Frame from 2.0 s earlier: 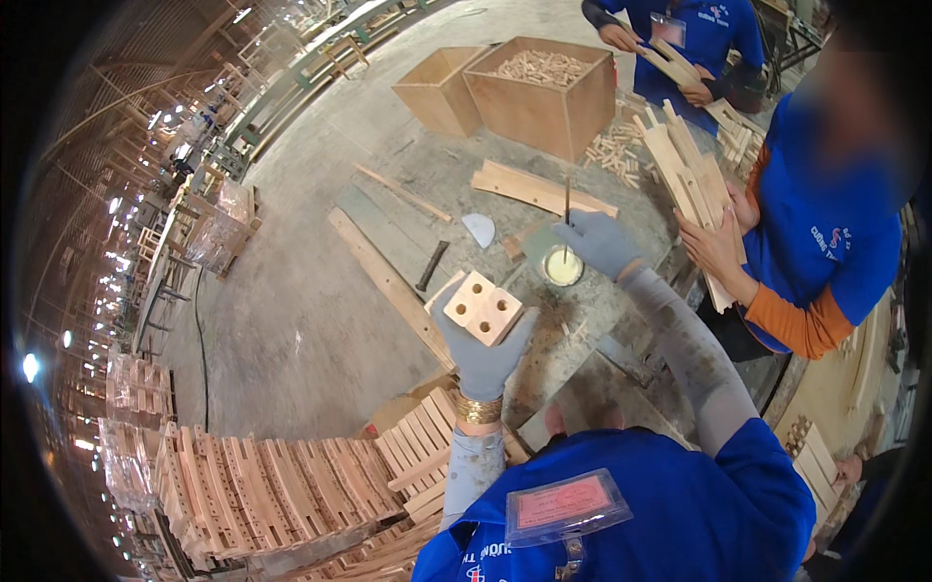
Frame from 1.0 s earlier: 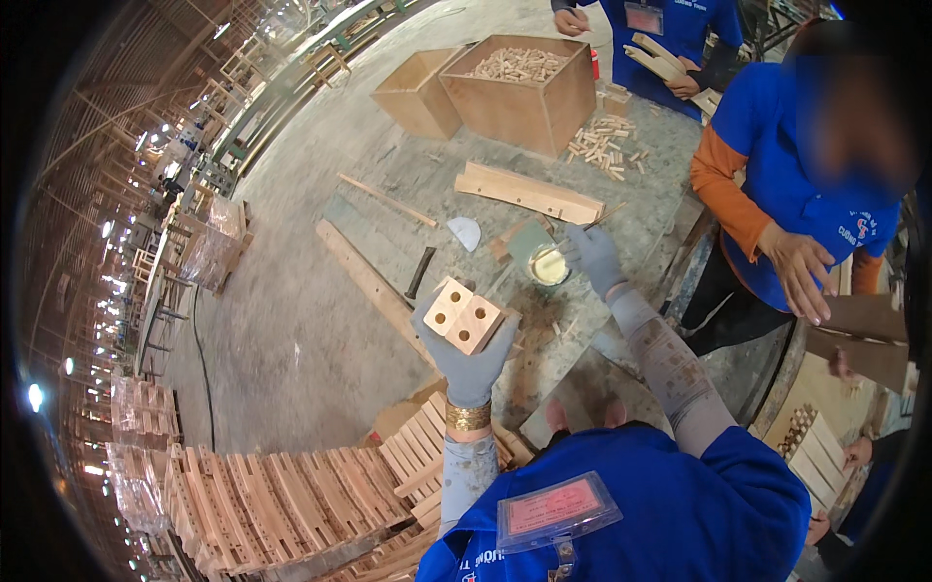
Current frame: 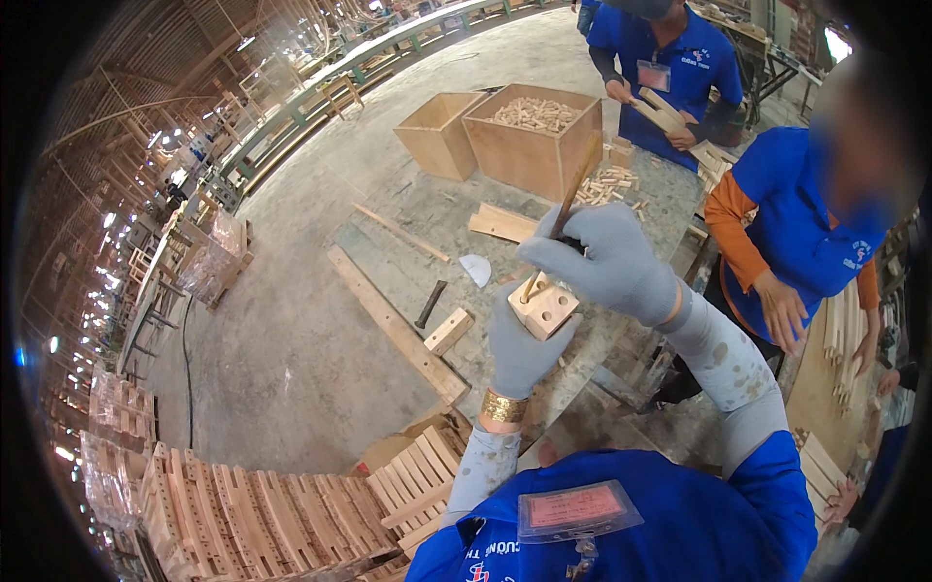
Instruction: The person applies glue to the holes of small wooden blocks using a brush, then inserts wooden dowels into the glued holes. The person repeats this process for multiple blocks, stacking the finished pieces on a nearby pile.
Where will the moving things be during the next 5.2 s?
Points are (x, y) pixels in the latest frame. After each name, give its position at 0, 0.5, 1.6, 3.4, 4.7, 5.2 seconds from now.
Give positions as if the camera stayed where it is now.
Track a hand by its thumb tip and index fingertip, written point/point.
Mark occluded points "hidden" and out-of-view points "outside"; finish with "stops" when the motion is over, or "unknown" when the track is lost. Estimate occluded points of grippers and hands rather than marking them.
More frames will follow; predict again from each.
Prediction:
thin glue brush: (564, 215) (551, 218) (507, 244) (593, 209) (579, 200) (523, 240)
bundle of drilled wooden rails: (542, 306) (541, 305) (528, 318) (489, 326) stops
left hand: (575, 318)/(527, 285) (575, 318)/(527, 284) (565, 324)/(514, 290) (529, 332)/(472, 304) stops
right hand: (531, 254)/(545, 250) (522, 259)/(541, 253) (499, 293)/(504, 278) (567, 233)/(571, 241) (553, 203)/(550, 219) (499, 276)/(509, 271)

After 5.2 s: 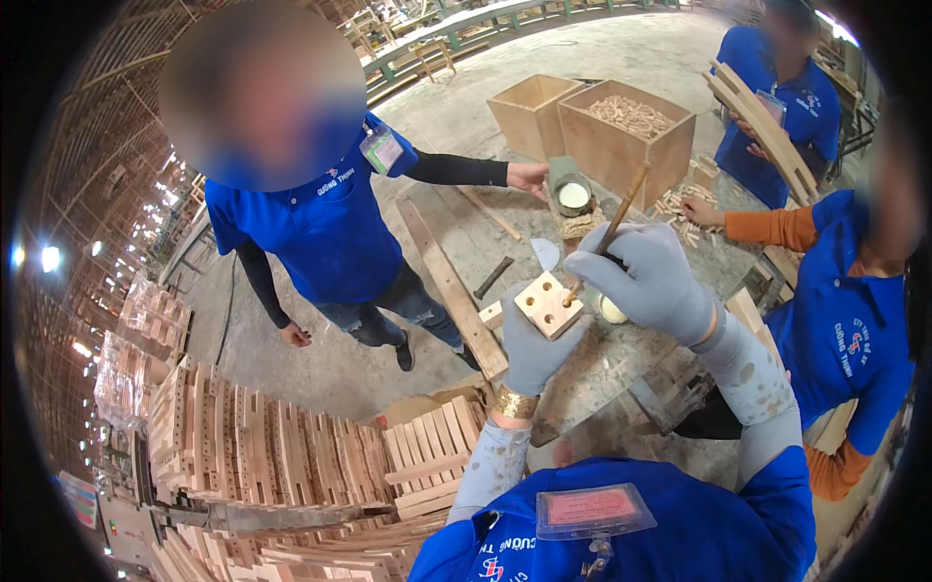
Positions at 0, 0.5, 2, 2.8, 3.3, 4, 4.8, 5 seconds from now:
thin glue brush: (607, 236) (628, 217) (621, 285) (641, 301) (650, 277) (578, 261) (674, 253) (621, 295)
bundle of drilled wooden rails: (549, 304) (550, 304) (535, 322) (537, 320) (537, 318) (551, 310) (547, 304) (519, 300)
left hand: (589, 320)/(535, 281) (591, 321)/(537, 283) (576, 336)/(521, 298) (576, 334)/(523, 297) (576, 333)/(525, 297) (591, 324)/(543, 286) (583, 323)/(540, 293) (553, 323)/(520, 293)
right hand: (578, 264)/(587, 261) (593, 234)/(604, 245) (614, 291)/(620, 294) (637, 296)/(630, 302) (663, 267)/(651, 276) (547, 302)/(559, 292) (673, 252)/(657, 246) (618, 295)/(607, 282)

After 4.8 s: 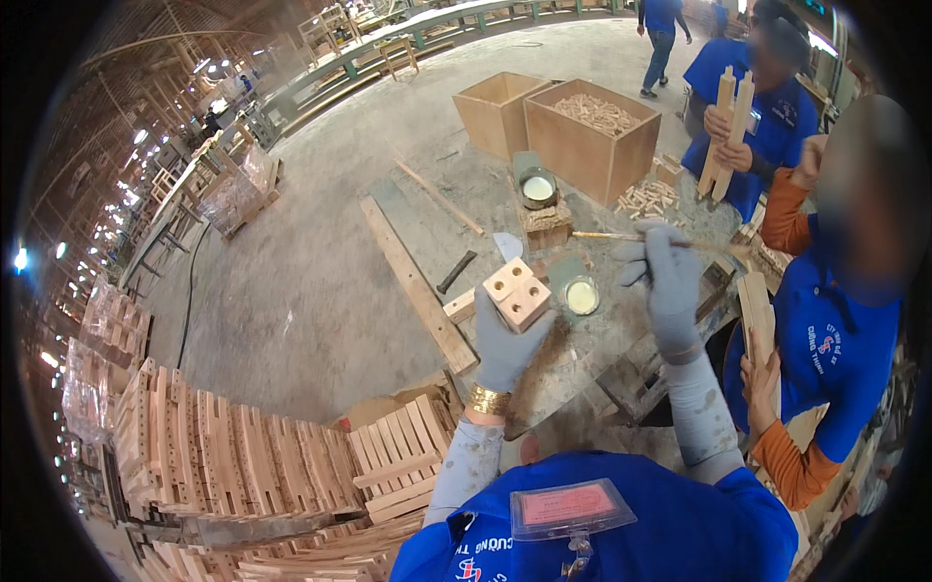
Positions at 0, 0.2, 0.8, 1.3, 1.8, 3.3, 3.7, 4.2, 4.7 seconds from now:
thin glue brush: (645, 239) (590, 284) (537, 293) (489, 317) (608, 288) (633, 278) (623, 312) (619, 300) (648, 306)
bundle of drilled wooden rails: (515, 294) (486, 291) (486, 296) (439, 312) (462, 334) (465, 309) (465, 318) (460, 318) (467, 303)
left hand: (553, 312)/(508, 283) (522, 313)/(486, 284) (542, 350)/(512, 303) (418, 362)/(456, 331) (414, 317)/(461, 293) (413, 291)/(443, 271) (406, 300)/(434, 281) (412, 302)/(425, 285) (403, 293)/(429, 268)
right hand: (644, 237)/(628, 232) (587, 283)/(575, 271) (525, 277)/(522, 263) (480, 325)/(480, 294) (600, 283)/(602, 290) (634, 277)/(625, 284) (615, 303)/(608, 311) (619, 298)/(614, 301) (632, 306)/(628, 302)

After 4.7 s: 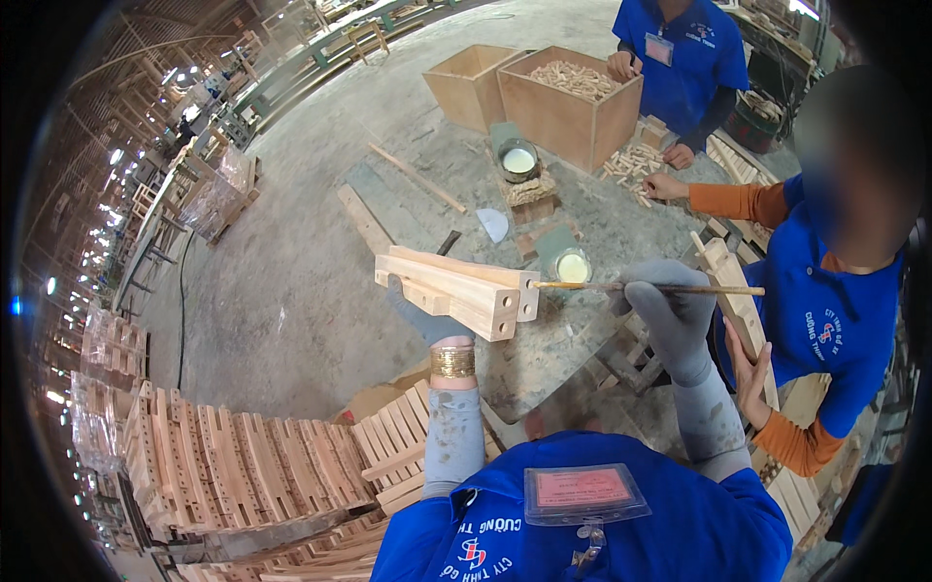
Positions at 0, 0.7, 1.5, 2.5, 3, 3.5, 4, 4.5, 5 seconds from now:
thin glue brush: (648, 288) (637, 313) (617, 257) (632, 254) (638, 300) (632, 307) (640, 290) (637, 317) (654, 285)
bundle of drilled wooden rails: (456, 288) (450, 294) (440, 295) (435, 304) (445, 303) (441, 301) (445, 295) stops
left hand: (388, 285)/(413, 254) (382, 290)/(407, 257) (375, 285)/(405, 257) (367, 304)/(389, 275) (373, 302)/(396, 270) (371, 302)/(394, 268) (374, 292)/(398, 260) stops
right hand: (631, 288)/(626, 284) (597, 311)/(602, 302) (604, 257)/(605, 265) (637, 252)/(622, 251) (628, 298)/(614, 301) (608, 310)/(596, 311) (637, 286)/(615, 299) (600, 314)/(598, 312) (647, 278)/(633, 279)

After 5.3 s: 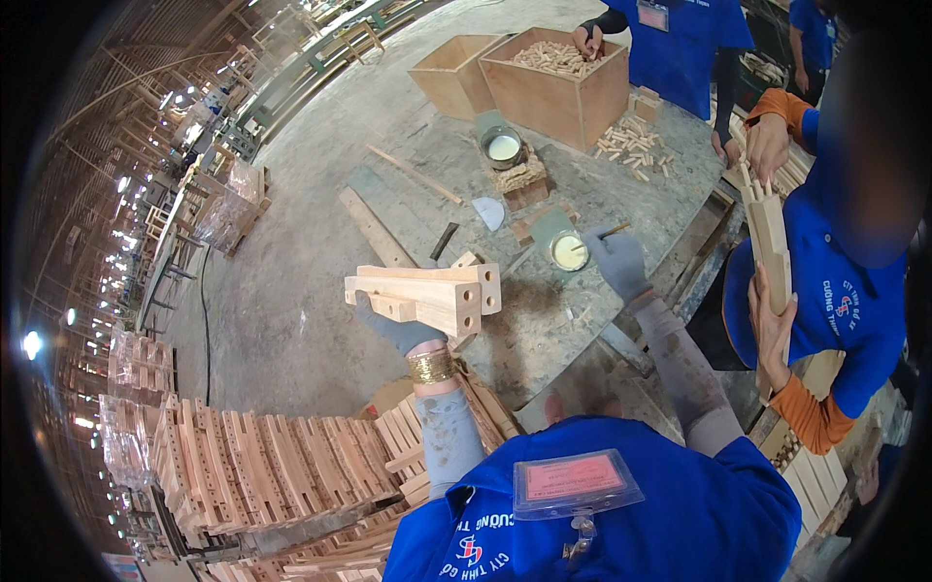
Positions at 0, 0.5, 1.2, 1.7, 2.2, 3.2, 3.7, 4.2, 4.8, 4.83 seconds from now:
thin glue brush: (600, 237) (594, 249) (620, 275) (611, 304) (611, 316) (616, 350) (620, 334) (644, 347) (707, 398) (710, 399)
bundle of drilled wooden rails: (424, 295) (411, 311) (440, 278) (445, 276) (440, 271) (465, 253) (463, 253) (462, 245) (609, 216) (613, 216)
left hand: (360, 296)/(380, 268) (345, 318)/(367, 288) (374, 280)/(393, 254) (381, 275)/(400, 249) (375, 272)/(395, 246) (397, 244)/(426, 217) (397, 245)/(424, 221) (397, 232)/(428, 208) (609, 196)/(613, 198) (613, 193)/(617, 196)
right hand: (591, 239)/(596, 245) (583, 251)/(590, 260) (611, 271)/(602, 270) (576, 305)/(570, 300) (581, 319)/(575, 310) (586, 359)/(586, 339) (585, 345)/(586, 327) (638, 369)/(630, 354) (689, 374)/(690, 365) (691, 375)/(692, 366)

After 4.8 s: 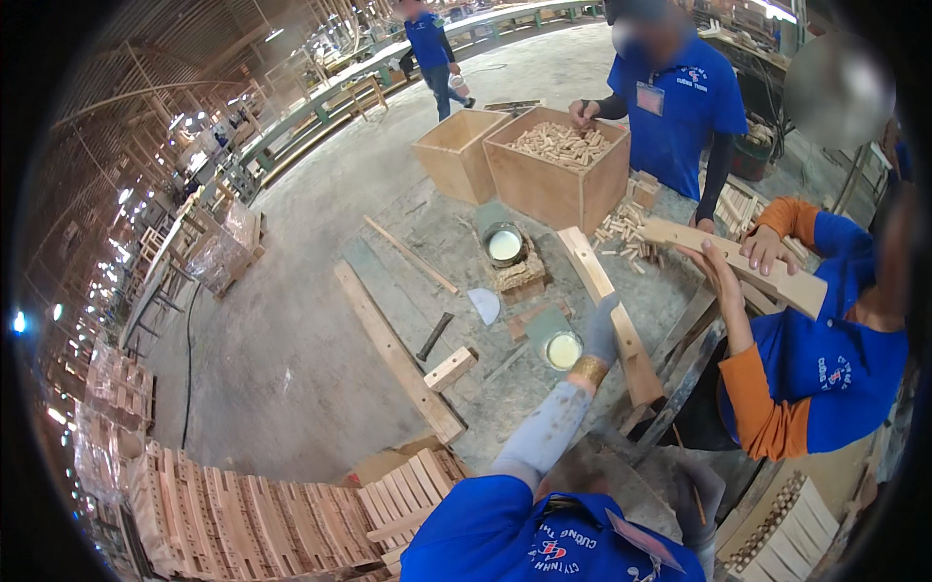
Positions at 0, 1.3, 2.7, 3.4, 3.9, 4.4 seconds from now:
thin glue brush: (698, 495) hidden (432, 471) (405, 480) (467, 492) (513, 413)
bundle of drilled wooden rails: hidden (388, 546) (423, 546) (388, 511) (311, 451) (454, 400)
left hand: (614, 295)/(616, 295) (538, 392)/(516, 378) (470, 522)/(473, 508) (402, 496)/(382, 478) (255, 465)/(220, 424) (463, 422)/(432, 377)
right hand: (680, 474)/(682, 466) (626, 447)/(617, 439) (438, 492)/(425, 481) (409, 502)/(399, 491) (434, 495)/(424, 465) (476, 399)/(485, 360)

